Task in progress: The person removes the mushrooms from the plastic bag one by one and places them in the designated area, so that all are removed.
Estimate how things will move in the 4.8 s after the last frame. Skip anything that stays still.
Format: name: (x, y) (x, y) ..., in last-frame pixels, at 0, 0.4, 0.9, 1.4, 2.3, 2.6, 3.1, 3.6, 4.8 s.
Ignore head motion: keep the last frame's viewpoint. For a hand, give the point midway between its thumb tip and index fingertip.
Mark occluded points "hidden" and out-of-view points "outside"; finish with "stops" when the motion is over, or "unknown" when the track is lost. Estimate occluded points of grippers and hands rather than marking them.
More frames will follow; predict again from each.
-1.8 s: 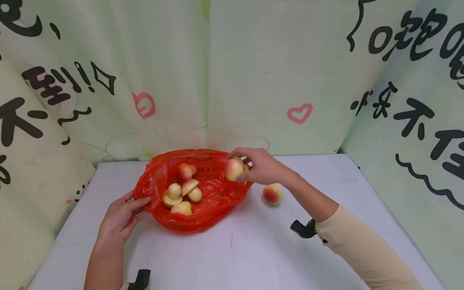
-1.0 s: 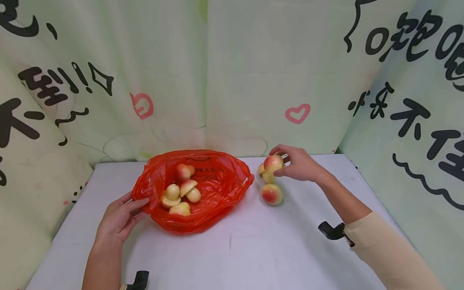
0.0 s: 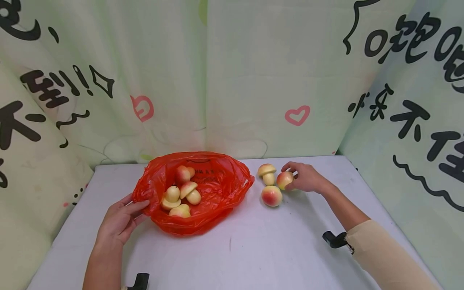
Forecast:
right hand: (288, 180) (288, 180) (287, 181) (288, 176) (273, 166) (266, 166) (250, 166) (238, 166) (205, 182)

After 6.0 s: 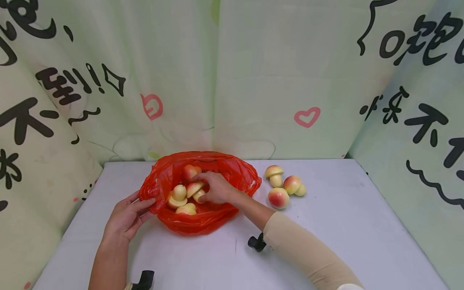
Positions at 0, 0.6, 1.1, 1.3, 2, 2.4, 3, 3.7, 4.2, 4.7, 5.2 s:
red-capped yellow mushroom: (196, 191) (197, 191) (203, 190) (204, 189) (215, 187) (225, 187) (248, 182) (281, 182) (295, 185) (302, 190) (303, 195)
right hand: (202, 189) (203, 188) (208, 187) (210, 186) (220, 186) (231, 184) (254, 180) (287, 180) (300, 183) (307, 188) (308, 193)

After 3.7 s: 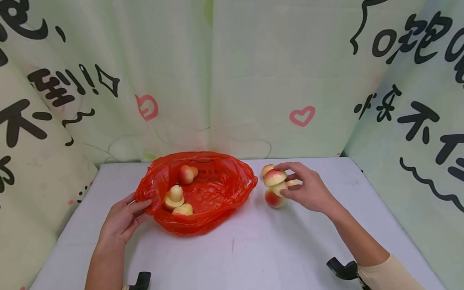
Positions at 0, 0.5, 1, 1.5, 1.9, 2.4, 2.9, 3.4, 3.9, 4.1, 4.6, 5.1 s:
red-capped yellow mushroom: (277, 181) (291, 184) (297, 188) (299, 194) (298, 198) (297, 202) stops
right hand: (282, 179) (296, 182) (303, 187) (304, 192) (303, 195) (302, 199) (301, 200) (302, 198) (302, 195) (301, 192) (287, 182) (261, 178)

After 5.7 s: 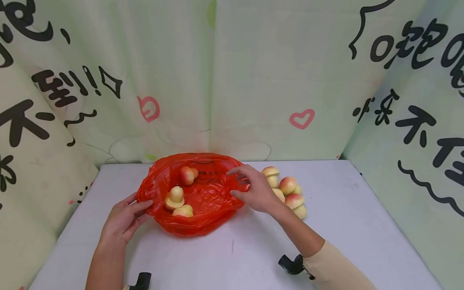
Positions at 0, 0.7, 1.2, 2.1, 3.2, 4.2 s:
red-capped yellow mushroom: (183, 211) (183, 211) (183, 211) (182, 213) (188, 210) (206, 199)
right hand: (236, 182) (206, 192) (194, 201) (190, 211) (195, 208) (212, 198)

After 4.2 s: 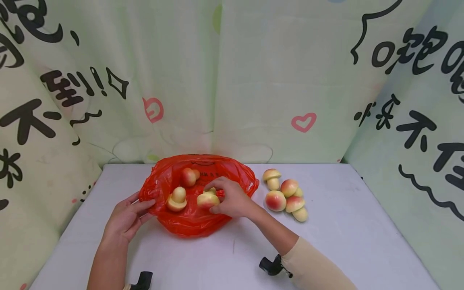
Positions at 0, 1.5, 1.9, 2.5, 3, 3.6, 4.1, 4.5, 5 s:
red-capped yellow mushroom: (208, 200) (245, 214) (255, 219) (261, 220) (264, 222) (266, 222) stops
right hand: (214, 199) (249, 212) (258, 216) (266, 218) (268, 219) (270, 219) (270, 216) stops

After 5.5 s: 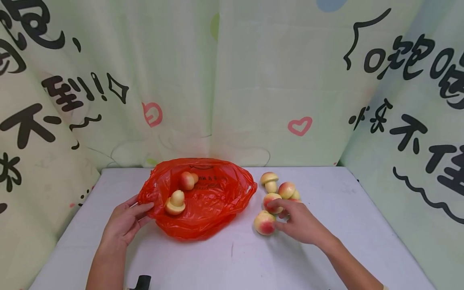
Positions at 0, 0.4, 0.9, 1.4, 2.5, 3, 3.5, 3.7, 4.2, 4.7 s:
right hand: (274, 214) (266, 206) (246, 197) (231, 194) (196, 199) (186, 200) (184, 201) stops

